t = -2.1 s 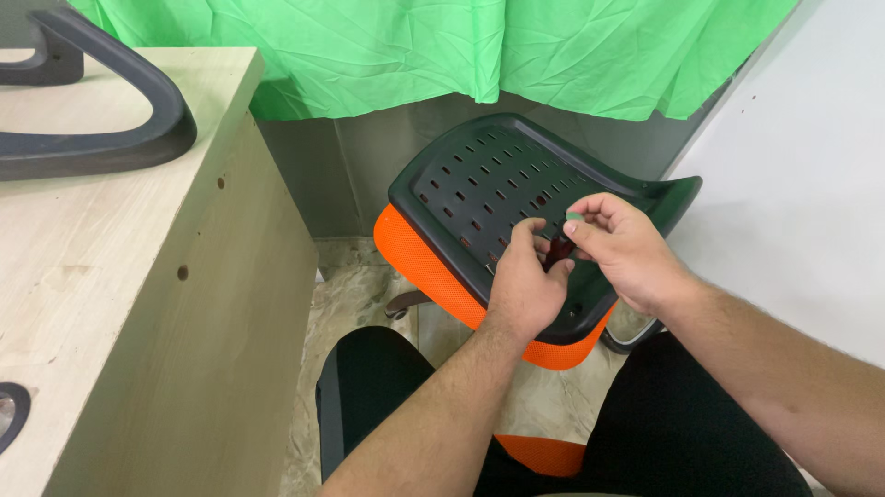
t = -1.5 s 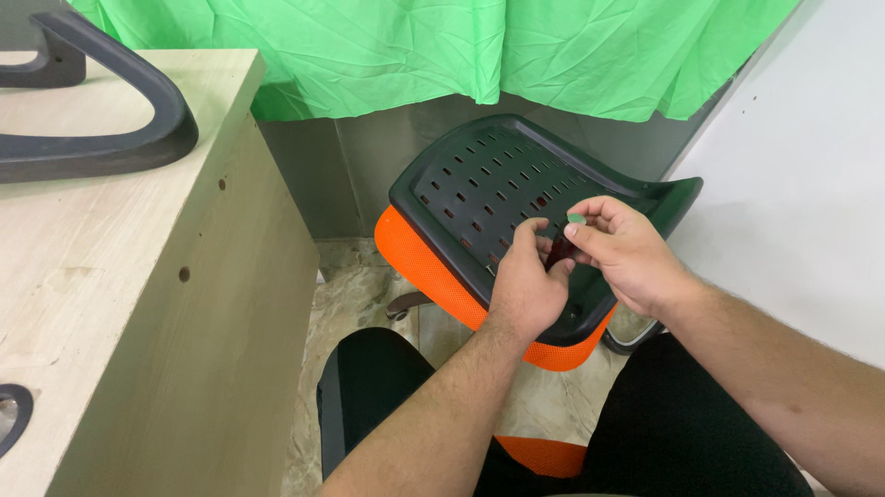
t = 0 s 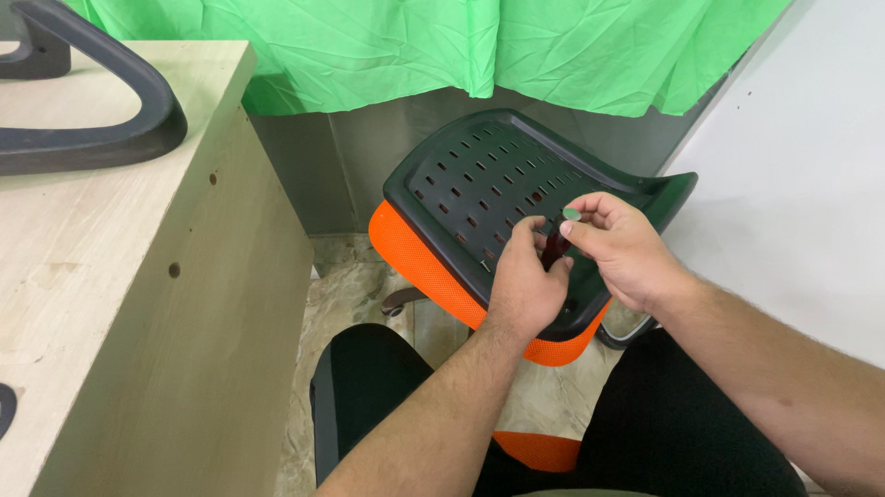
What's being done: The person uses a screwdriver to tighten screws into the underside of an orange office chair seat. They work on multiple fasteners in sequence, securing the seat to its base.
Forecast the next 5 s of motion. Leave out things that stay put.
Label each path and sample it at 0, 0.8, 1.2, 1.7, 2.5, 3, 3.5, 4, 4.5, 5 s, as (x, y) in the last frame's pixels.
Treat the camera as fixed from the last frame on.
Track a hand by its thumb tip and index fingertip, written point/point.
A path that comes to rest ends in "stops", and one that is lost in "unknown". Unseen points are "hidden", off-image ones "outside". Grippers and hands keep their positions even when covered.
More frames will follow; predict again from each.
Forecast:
screwdriver with dark red handle: (555, 246) (556, 244) (553, 251) (557, 251) (553, 247) (547, 249) (555, 246) (554, 247) (561, 254) (583, 250)
left hand: (565, 263)/(539, 223) (561, 260)/(545, 221) (553, 277)/(541, 239) (523, 305)/(523, 301) (540, 298)/(532, 290) (562, 271)/(548, 250) (564, 261)/(554, 242) (565, 263)/(554, 236) (551, 275)/(556, 252) (525, 298)/(521, 289)
right hand: (564, 221)/(559, 205) (579, 225)/(563, 209) (564, 233)/(553, 216) (571, 242)/(555, 210) (566, 228)/(550, 205) (564, 217)/(553, 217) (577, 224)/(555, 212) (571, 228)/(555, 217) (568, 253)/(555, 228) (590, 251)/(583, 234)

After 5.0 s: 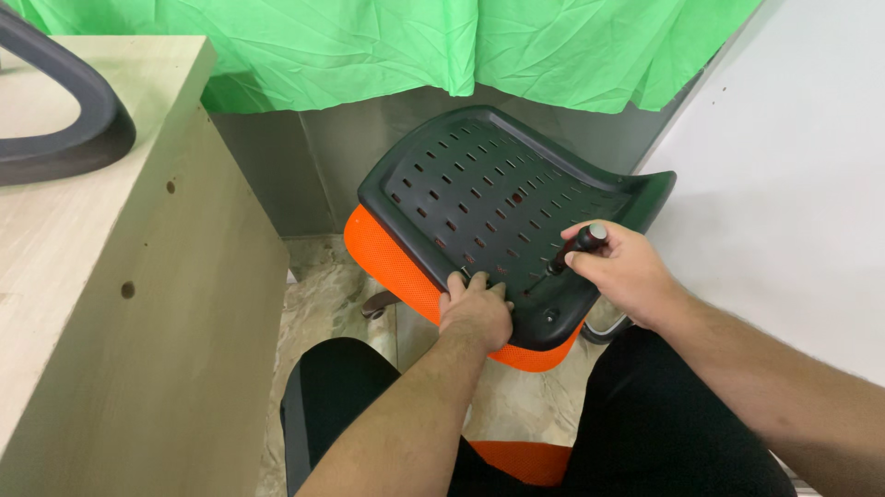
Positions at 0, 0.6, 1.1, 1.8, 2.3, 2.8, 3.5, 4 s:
left hand: (507, 307)/(503, 297) (492, 300)/(501, 291) (501, 312)/(493, 291) (496, 298)/(499, 291) (522, 298)/(520, 295) (495, 287)/(491, 271) (486, 268)/(490, 265) (516, 289)/(512, 281)

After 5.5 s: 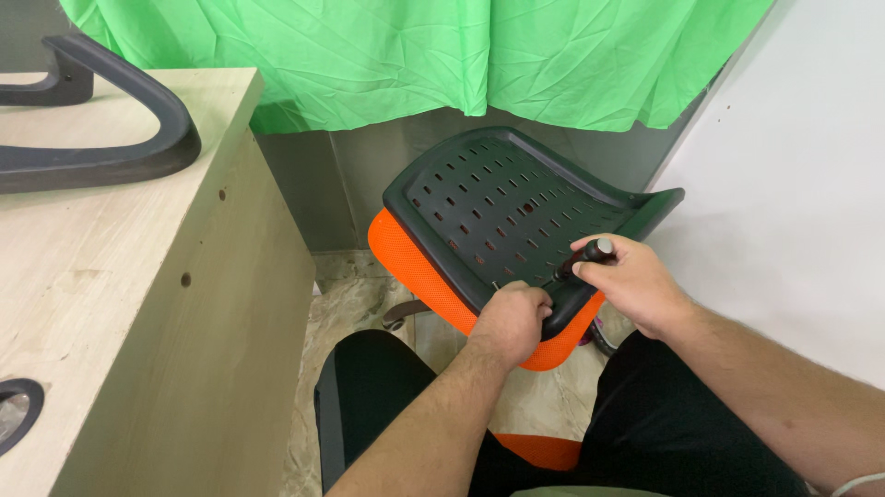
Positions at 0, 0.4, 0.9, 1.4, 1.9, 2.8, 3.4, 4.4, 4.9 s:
screwdriver with dark red handle: (570, 265) (571, 267) (563, 269) (581, 237) (579, 238) (580, 238) (572, 239) (567, 243) (567, 248)
right hand: (578, 269)/(572, 252) (579, 268)/(573, 253) (572, 269)/(564, 254) (589, 230)/(600, 185) (591, 223)/(595, 175) (594, 223)/(598, 180) (582, 235)/(577, 187) (583, 221)/(567, 181) (576, 216)/(561, 185)

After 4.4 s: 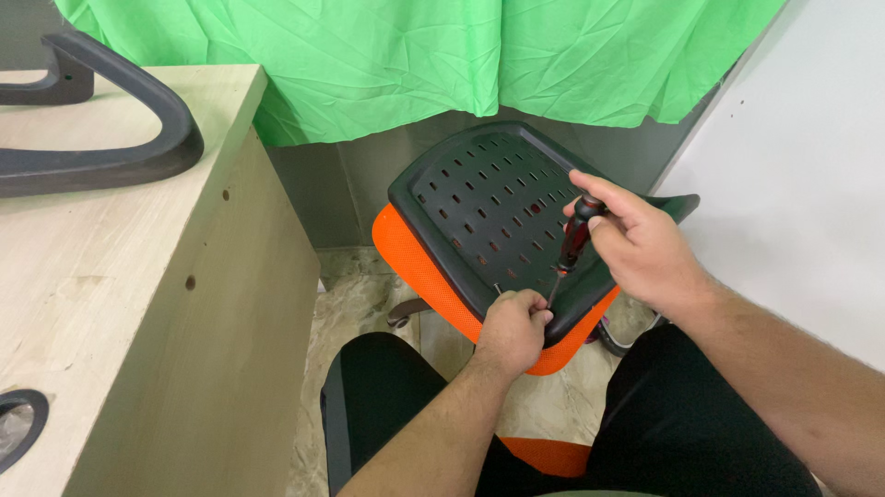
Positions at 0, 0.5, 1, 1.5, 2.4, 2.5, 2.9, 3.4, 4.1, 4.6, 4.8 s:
left hand: (547, 317)/(542, 311) (547, 313)/(547, 305) (544, 316)/(540, 308) (579, 284)/(560, 260) (582, 252)/(571, 222) (580, 255)/(564, 227) (577, 248)/(562, 217) (580, 244)/(572, 226) (595, 249)/(569, 226) (584, 242)/(573, 224) (579, 244)/(573, 226)
right hand: (591, 222)/(574, 181) (584, 217)/(568, 184) (606, 211)/(577, 184) (584, 214)/(570, 183) (594, 205)/(577, 195) (591, 206)/(581, 195) (599, 204)/(573, 200) (607, 208)/(571, 197) (591, 208)/(575, 200) (596, 205)/(574, 201) (604, 209)/(572, 198)

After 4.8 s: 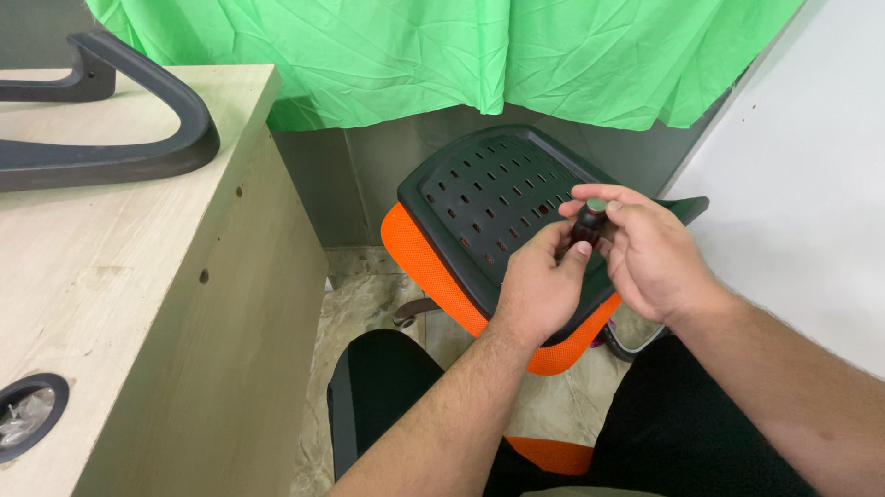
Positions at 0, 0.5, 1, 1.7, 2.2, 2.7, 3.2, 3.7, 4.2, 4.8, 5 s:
right hand: (612, 210)/(581, 198) (603, 208)/(583, 196) (593, 202)/(587, 193) (611, 206)/(587, 195) (596, 205)/(587, 195) (593, 202)/(589, 195) (609, 208)/(580, 201) (591, 212)/(582, 194) (595, 206)/(585, 199) (595, 206)/(584, 199) (608, 209)/(581, 201)

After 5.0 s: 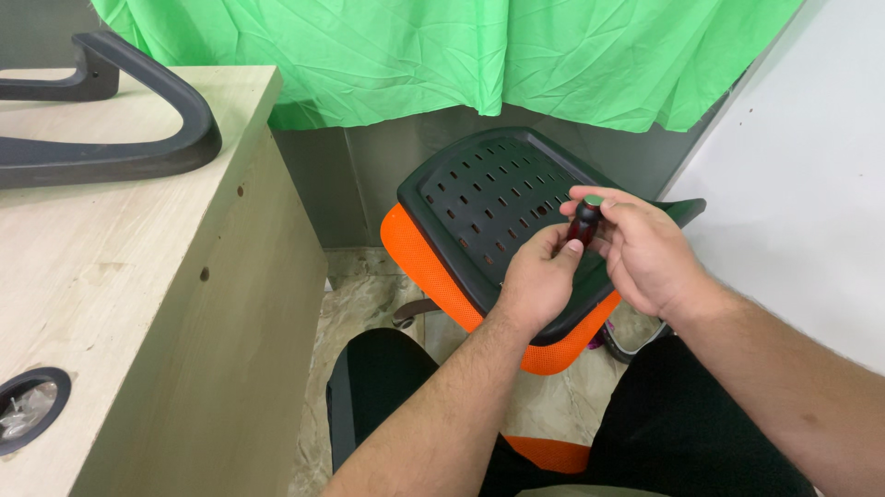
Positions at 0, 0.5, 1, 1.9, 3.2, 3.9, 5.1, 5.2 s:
screwdriver with dark red handle: (581, 231) (578, 236) (581, 241) (578, 241) (615, 249) (559, 253) (620, 250) (619, 249)
orange swivel chair seat: (441, 282) (441, 282) (441, 282) (441, 282) (444, 283) (430, 290) (453, 318) (453, 318)
left hand: (581, 240)/(582, 230) (591, 249)/(578, 235) (590, 261)/(576, 242) (592, 261)/(570, 243) (596, 303)/(598, 270) (532, 306)/(542, 275) (595, 309)/(603, 284) (593, 309)/(601, 282)
right hand: (607, 207)/(580, 199) (588, 208)/(580, 195) (591, 213)/(601, 197) (587, 232)/(572, 212) (628, 245)/(631, 226) (564, 257)/(562, 237) (631, 258)/(632, 234) (630, 257)/(631, 234)

